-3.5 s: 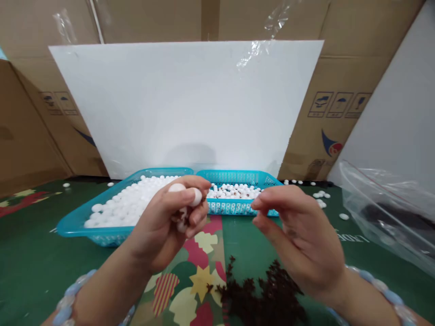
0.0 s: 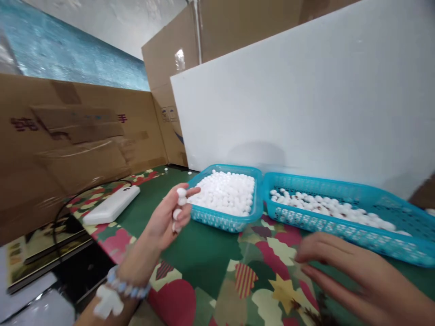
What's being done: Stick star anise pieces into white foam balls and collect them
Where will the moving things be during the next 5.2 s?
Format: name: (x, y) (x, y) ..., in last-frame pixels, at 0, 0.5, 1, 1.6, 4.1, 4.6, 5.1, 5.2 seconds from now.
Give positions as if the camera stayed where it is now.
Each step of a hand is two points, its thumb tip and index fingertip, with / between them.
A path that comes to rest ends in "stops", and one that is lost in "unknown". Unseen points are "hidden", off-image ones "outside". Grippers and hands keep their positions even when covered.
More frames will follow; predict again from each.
handful of white foam balls: (179, 205) (303, 234) (315, 248) (365, 260) (213, 169) (233, 156) (235, 158) (237, 157)
left hand: (181, 189)/(188, 188) (314, 207)/(314, 223) (333, 231)/(313, 241) (400, 256)/(366, 262) (221, 169)/(217, 173) (241, 160)/(233, 156) (236, 139)/(235, 150) (235, 130)/(245, 149)
right hand: (309, 255)/(293, 262) (327, 233)/(306, 210) (340, 242)/(324, 230) (428, 262)/(393, 278) unknown

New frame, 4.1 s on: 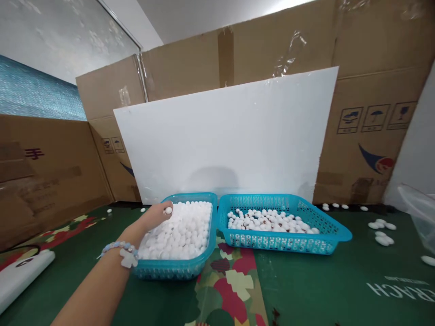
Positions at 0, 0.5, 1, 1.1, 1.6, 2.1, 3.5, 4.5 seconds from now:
handful of white foam balls: (168, 211) (182, 199) (180, 205) (181, 204) (194, 207) (179, 206) (211, 213) (210, 218)
white foam ball: hidden hidden hidden hidden hidden (188, 169) hidden (218, 191)
left hand: (177, 210)/(174, 214) (190, 202)/(183, 198) (180, 185)/(178, 196) (177, 177)/(186, 195) (194, 191)/(192, 191) (168, 183)/(179, 189) (201, 185)/(212, 199) (207, 182)/(217, 197)

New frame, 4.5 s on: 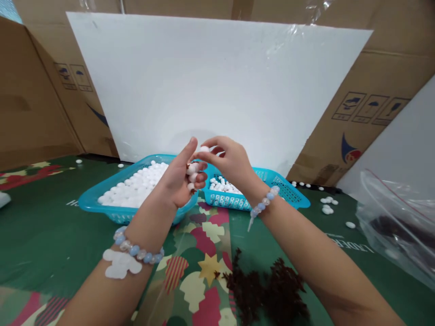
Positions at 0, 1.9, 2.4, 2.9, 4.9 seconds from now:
handful of white foam balls: (192, 176) hidden (163, 161) (204, 179) (217, 184)
white foam ball: (205, 150) hidden hidden (287, 198) hidden

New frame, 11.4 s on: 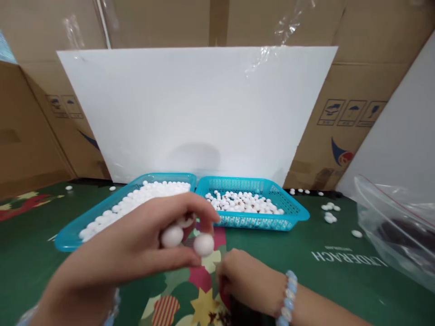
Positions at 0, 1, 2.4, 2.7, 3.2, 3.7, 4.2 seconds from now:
handful of white foam balls: (184, 237) (215, 208) (225, 217) (228, 220) (232, 229) (229, 216) (228, 220)
star anise piece: hidden (246, 213) (246, 223) (249, 226) (254, 231) (235, 217) (235, 216)
left hand: (196, 253)/(205, 230) (228, 206)/(225, 202) (250, 232)/(245, 220) (251, 227)/(245, 232) (267, 240)/(257, 248) (239, 202)/(235, 208) (232, 192)/(234, 201)
right hand: (231, 282)/(221, 293) (246, 217)/(247, 214) (241, 222)/(250, 232) (243, 221)/(254, 232) (247, 224)/(261, 237) (229, 222)/(242, 211) (236, 216)/(240, 221)

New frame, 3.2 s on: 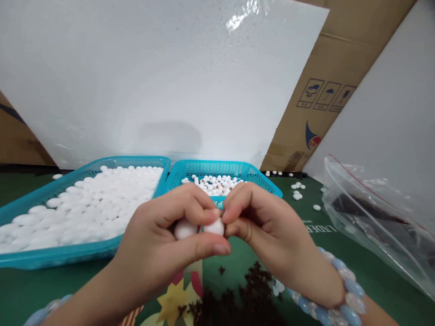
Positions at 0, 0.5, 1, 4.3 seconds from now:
handful of white foam balls: (196, 228) (192, 211) (190, 217) hidden
star anise piece: (225, 226) (203, 210) (201, 211) hidden
left hand: (241, 239)/(227, 252) (207, 191)/(202, 199) (195, 178)/(202, 190) (129, 208)/(127, 206)
right hand: (217, 217)/(233, 235) (197, 215)/(213, 201) (204, 208)/(208, 215) unknown

